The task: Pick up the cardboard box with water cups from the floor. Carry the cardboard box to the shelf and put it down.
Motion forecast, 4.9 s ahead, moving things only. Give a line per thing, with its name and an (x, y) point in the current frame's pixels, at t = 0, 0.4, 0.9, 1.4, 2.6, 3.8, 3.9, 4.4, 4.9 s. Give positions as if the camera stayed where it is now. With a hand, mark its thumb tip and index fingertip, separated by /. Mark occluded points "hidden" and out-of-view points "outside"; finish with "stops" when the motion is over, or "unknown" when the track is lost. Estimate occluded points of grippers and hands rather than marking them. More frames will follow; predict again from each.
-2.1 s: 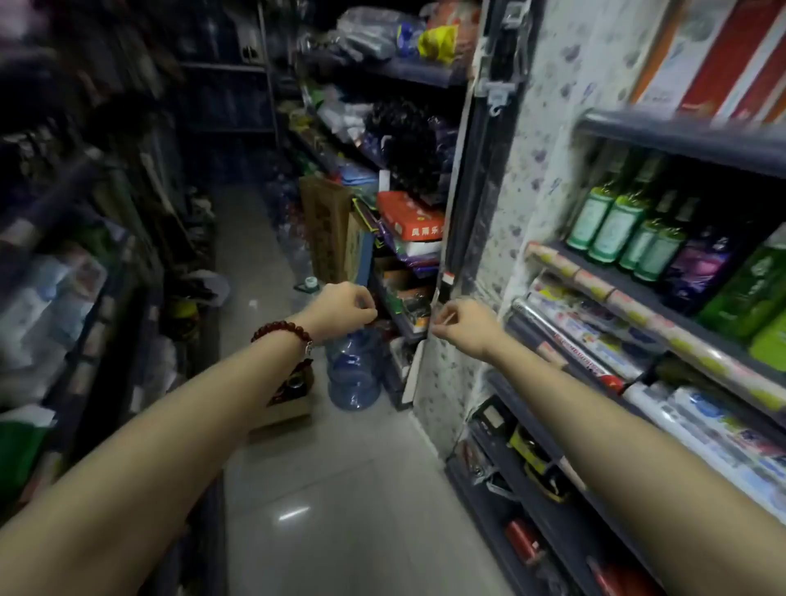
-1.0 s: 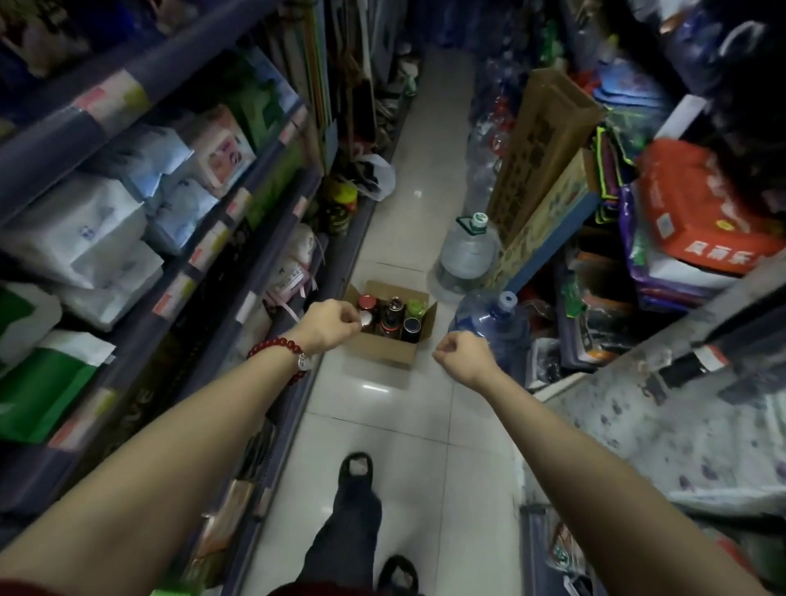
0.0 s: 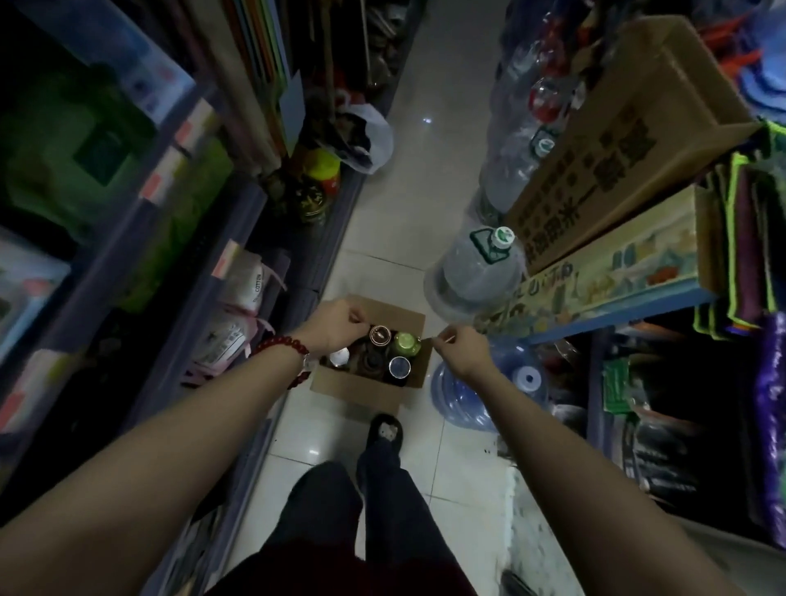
open cardboard box: (371, 358) (371, 358) (370, 358) (373, 361) (379, 344) (489, 342) (497, 360) (501, 490) outside
red thermos with black label: (344, 332) (344, 332) (344, 332) (344, 332) (354, 306) (505, 270) (525, 293) (589, 469) outside
dark navy thermos: (399, 369) (399, 369) (399, 369) (399, 369) (412, 349) (562, 401) (569, 433) outside outside
clear glass bottle with silver lid: (339, 358) (339, 358) (339, 358) (339, 358) (342, 330) (463, 295) (480, 315) (535, 449) outside
clear leaf-print bottle with black and orange lid: (371, 361) (371, 361) (371, 361) (371, 361) (379, 340) (512, 355) (523, 381) (521, 530) outside
gold thermos: (379, 337) (379, 337) (379, 337) (379, 337) (393, 312) (565, 318) (582, 349) (601, 557) outside
lime green bottle: (407, 344) (407, 344) (407, 344) (407, 344) (423, 322) (610, 369) (621, 405) outside outside
left hand: (367, 329)/(367, 330) (355, 296)/(355, 303) (342, 323)/(330, 309) (339, 334)/(321, 318) (331, 295)/(326, 306) (478, 226)/(448, 243) (503, 250)/(472, 269) (598, 416)/(560, 414) outside
right hand: (436, 339)/(437, 343) (424, 313)/(429, 321) (409, 334)/(430, 337) (418, 355)/(440, 354) (441, 332)/(439, 349) (654, 414)/(626, 429) (666, 459)/(636, 467) outside outside

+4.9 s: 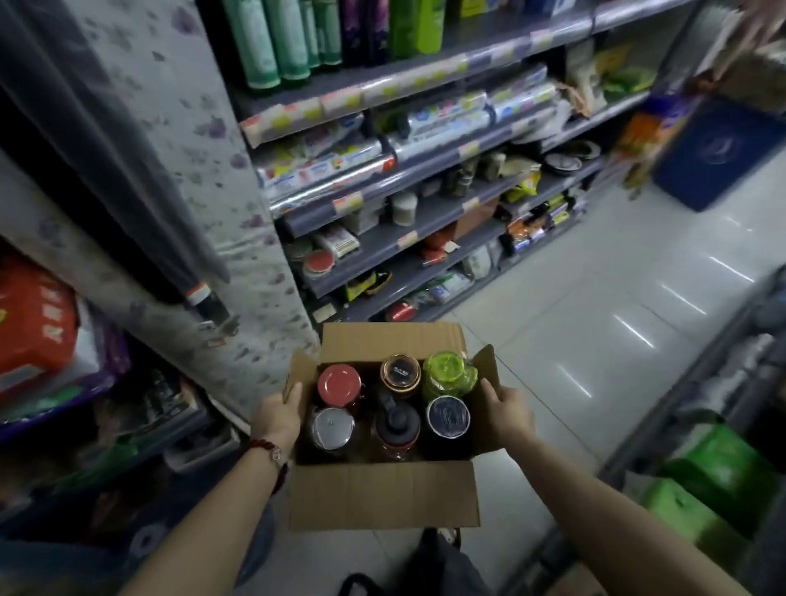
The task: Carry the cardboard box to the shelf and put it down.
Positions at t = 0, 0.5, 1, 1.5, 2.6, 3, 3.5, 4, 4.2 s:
open cardboard box: (389, 425) (483, 377) (539, 320) (583, 278) (517, 251) (506, 284) (509, 349) (481, 393) (462, 414)
red thermos with black label: (340, 387) (471, 320) (538, 255) (583, 217) (518, 215) (526, 264) (544, 349) (515, 414) (490, 439)
dark navy thermos: (446, 423) (553, 382) (603, 315) (651, 260) (557, 197) (533, 218) (526, 275) (478, 334) (456, 362)
clear glass bottle with silver lid: (333, 431) (453, 353) (518, 281) (571, 242) (539, 232) (555, 270) (577, 343) (540, 396) (514, 421)
clear leaf-print bottle with black and orange lid: (397, 426) (504, 372) (559, 305) (609, 257) (543, 223) (535, 249) (542, 317) (501, 368) (477, 392)
gold thermos: (400, 376) (524, 327) (584, 268) (628, 222) (523, 197) (509, 235) (513, 316) (476, 380) (451, 405)
lime green bottle: (448, 376) (567, 343) (623, 285) (661, 232) (534, 185) (500, 215) (490, 283) (448, 351) (427, 378)
left hand: (297, 383)/(293, 407) (434, 305)/(424, 326) (512, 242)/(498, 259) (552, 212)/(540, 229) (504, 223)/(511, 252) (533, 283)/(539, 292) (568, 372)/(567, 380) (547, 432)/(542, 436) (519, 459)/(520, 462)
right hand: (482, 380)/(481, 407) (600, 356)/(597, 384) (653, 300)/(644, 321) (691, 238)/(689, 253) (553, 171)/(558, 185) (509, 196)/(508, 205) (489, 257)/(493, 266) (437, 324)/(445, 325) (417, 354)/(427, 350)

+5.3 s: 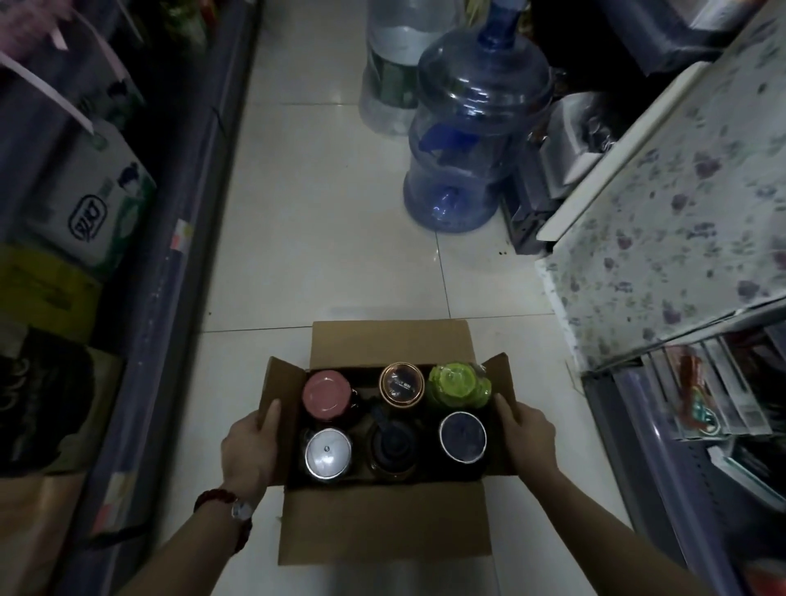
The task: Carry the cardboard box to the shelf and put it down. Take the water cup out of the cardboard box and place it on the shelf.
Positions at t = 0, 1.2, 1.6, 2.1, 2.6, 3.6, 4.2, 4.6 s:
dark navy thermos: (459, 441) (457, 443) (498, 437) hidden hidden hidden hidden hidden
left hand: (275, 401)/(278, 424) (357, 425)/(333, 359) (362, 398)/(329, 346) unknown
right hand: (498, 397)/(508, 431) (427, 448)/(470, 412) (463, 437)/(511, 401) unknown

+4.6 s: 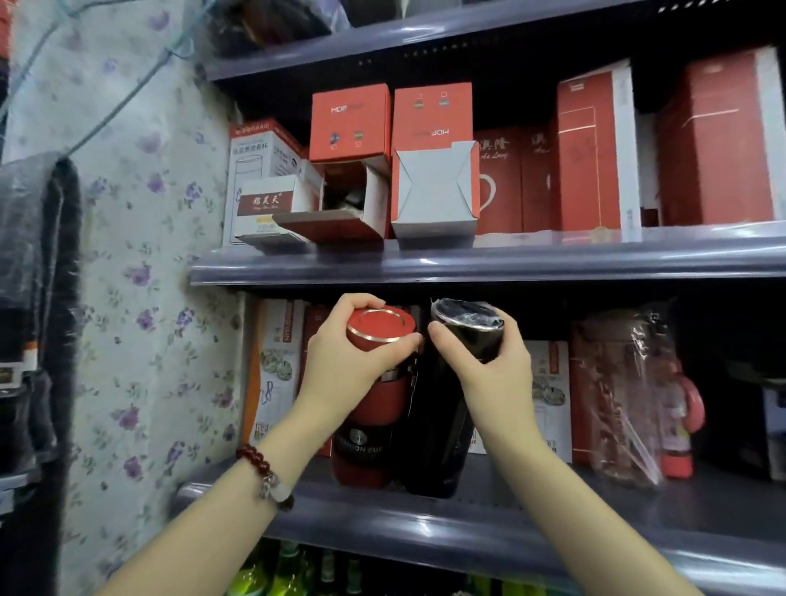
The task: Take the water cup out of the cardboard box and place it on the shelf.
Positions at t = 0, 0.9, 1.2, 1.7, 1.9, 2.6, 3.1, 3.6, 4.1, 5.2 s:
red thermos with black label: (372, 399) (355, 397) stops
dark navy thermos: (448, 398) (417, 398) (415, 396) (417, 381) stops
left hand: (418, 344)/(389, 310) (372, 420)/(339, 349) (370, 420)/(338, 349) (309, 450)/(312, 426) (228, 504)/(240, 488) unknown
right hand: (430, 331)/(463, 303) (381, 429)/(426, 365) (381, 428)/(429, 367) (373, 454)/(391, 411) (282, 524)/(286, 496) unknown

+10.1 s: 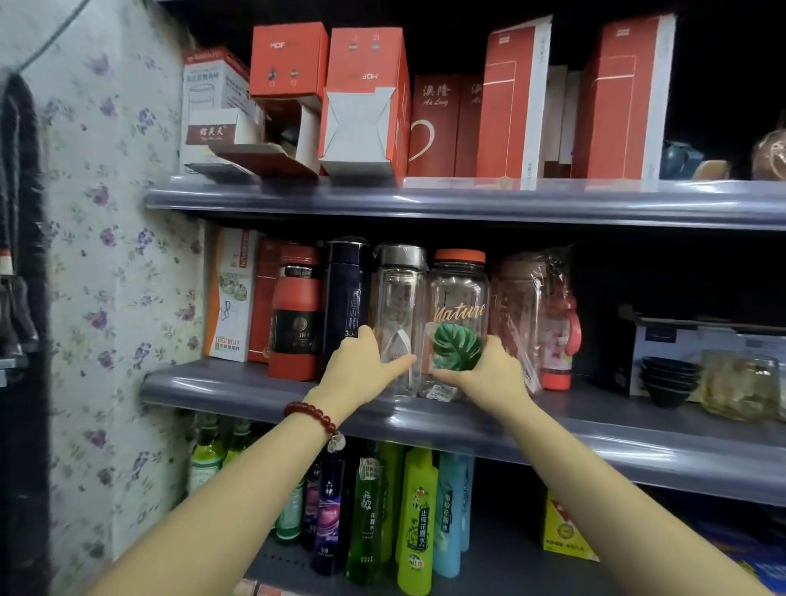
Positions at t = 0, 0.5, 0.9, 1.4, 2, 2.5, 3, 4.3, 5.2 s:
clear leaf-print bottle with black and orange lid: (456, 324) (439, 340) stops
lime green bottle: hidden hidden hidden outside outside outside outside outside (241, 486)
left hand: (414, 354)/(370, 340) (324, 409)/(314, 400) outside unknown
right hand: (429, 370)/(476, 345) (392, 411)/(403, 392) outside outside outside outside outside outside (230, 399)/(287, 376)

